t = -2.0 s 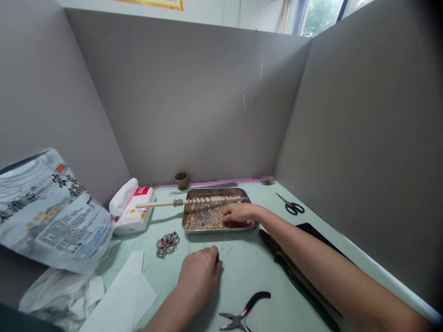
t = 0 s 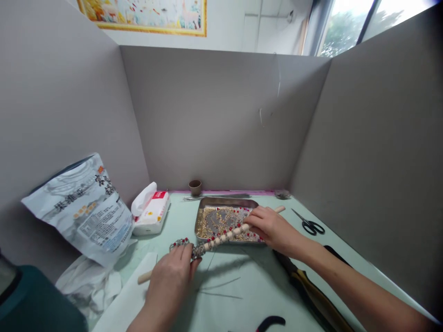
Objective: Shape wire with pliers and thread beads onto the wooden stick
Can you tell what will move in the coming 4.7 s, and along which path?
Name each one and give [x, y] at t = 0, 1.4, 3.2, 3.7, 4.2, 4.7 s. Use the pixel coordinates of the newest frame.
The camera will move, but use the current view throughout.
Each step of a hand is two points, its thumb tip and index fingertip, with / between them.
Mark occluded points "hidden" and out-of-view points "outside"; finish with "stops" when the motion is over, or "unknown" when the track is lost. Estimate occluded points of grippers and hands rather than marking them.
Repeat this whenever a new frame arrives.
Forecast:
wooden stick with beaded wire rings: [212, 243] [189, 232] stops
left hand: [193, 255]/[192, 250] [178, 248]/[174, 249] [180, 249]/[176, 249] [181, 250]/[178, 253] [179, 249]/[175, 248] [179, 249]/[177, 249]

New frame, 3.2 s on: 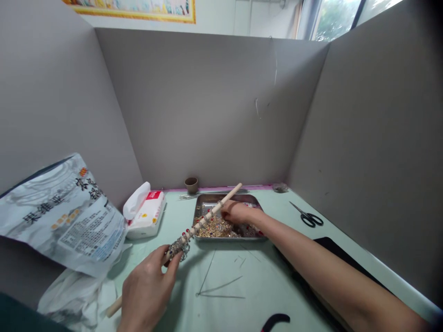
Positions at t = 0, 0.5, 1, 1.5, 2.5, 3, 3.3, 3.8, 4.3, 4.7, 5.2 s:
left hand: [176, 253]/[172, 252] [177, 254]/[174, 256] [175, 252]/[171, 252] [176, 253]/[173, 252] [179, 255]/[175, 256] [178, 255]/[175, 257] [176, 255]/[173, 257] [175, 253]/[172, 255] [174, 252]/[170, 255] [176, 251]/[173, 254] [184, 244]/[179, 244]

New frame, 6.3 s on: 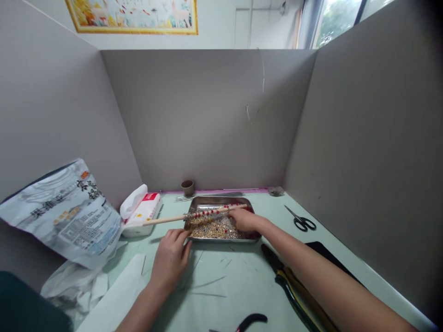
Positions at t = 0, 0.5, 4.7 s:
left hand: [189, 240]/[193, 233] [188, 243]/[192, 235] [217, 200]/[222, 201]
right hand: [240, 223]/[230, 218] [214, 234]/[216, 223] [231, 220]/[227, 215]

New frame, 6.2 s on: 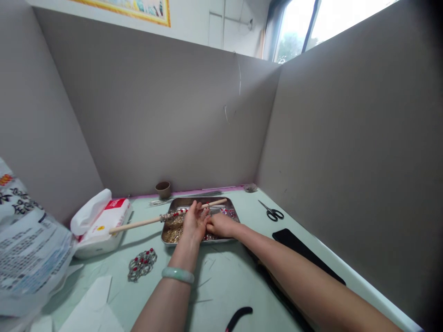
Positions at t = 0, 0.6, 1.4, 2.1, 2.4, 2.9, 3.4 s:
handful of red and clear beads: hidden [212, 213] [211, 211] [210, 213] [204, 211] [201, 209] [201, 209]
left hand: [197, 202]/[202, 203] [206, 206]/[208, 205] [204, 201]/[212, 200] [206, 206]/[211, 199] [196, 206]/[203, 199] [191, 205]/[200, 197] [191, 204]/[198, 195]
right hand: [209, 228]/[210, 233] [215, 198]/[214, 203] [218, 197]/[214, 192] [232, 192]/[223, 188] [224, 196]/[217, 194] [214, 201]/[210, 205] [210, 210]/[207, 208]

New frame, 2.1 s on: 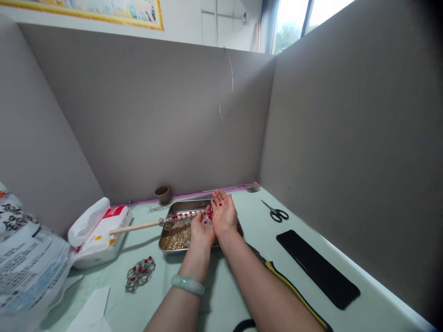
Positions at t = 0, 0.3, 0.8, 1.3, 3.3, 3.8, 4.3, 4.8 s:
handful of red and clear beads: [208, 217] [202, 215] [199, 213] [198, 213] hidden hidden hidden hidden
left hand: [204, 210]/[209, 202] [194, 211]/[201, 202] [188, 210]/[197, 201] [188, 208]/[195, 198] [203, 208]/[207, 199] unknown
right hand: [229, 194]/[221, 190] [222, 198]/[215, 197] [212, 205]/[208, 208] [207, 214]/[205, 212] unknown

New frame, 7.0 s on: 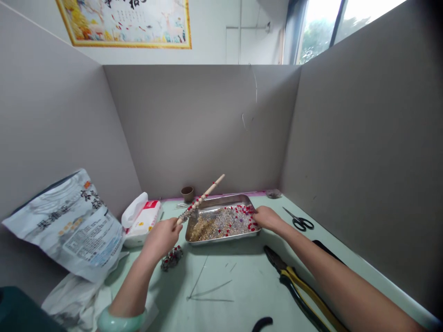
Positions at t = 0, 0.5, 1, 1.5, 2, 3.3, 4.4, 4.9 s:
wooden stick with beaded wire rings: [189, 211] [184, 213] [183, 209] [176, 206] [175, 204] [171, 200] [169, 201] [173, 215]
metal tray of beads: [223, 219] [219, 220] [224, 226] [228, 226] [220, 230] [214, 233] [232, 239] [228, 225]
left hand: [180, 224]/[179, 232] [177, 225]/[178, 233] [175, 222]/[175, 230] [168, 220]/[169, 225] [168, 218]/[169, 223] [162, 216]/[163, 220] [161, 216]/[161, 221] [185, 224]/[178, 233]
right hand: [253, 218]/[253, 222] [254, 216]/[252, 218] [254, 228]/[251, 228] [258, 227]/[255, 227] [254, 233]/[251, 234] [251, 232]/[249, 236] [263, 230]/[260, 230] [261, 205]/[260, 208]

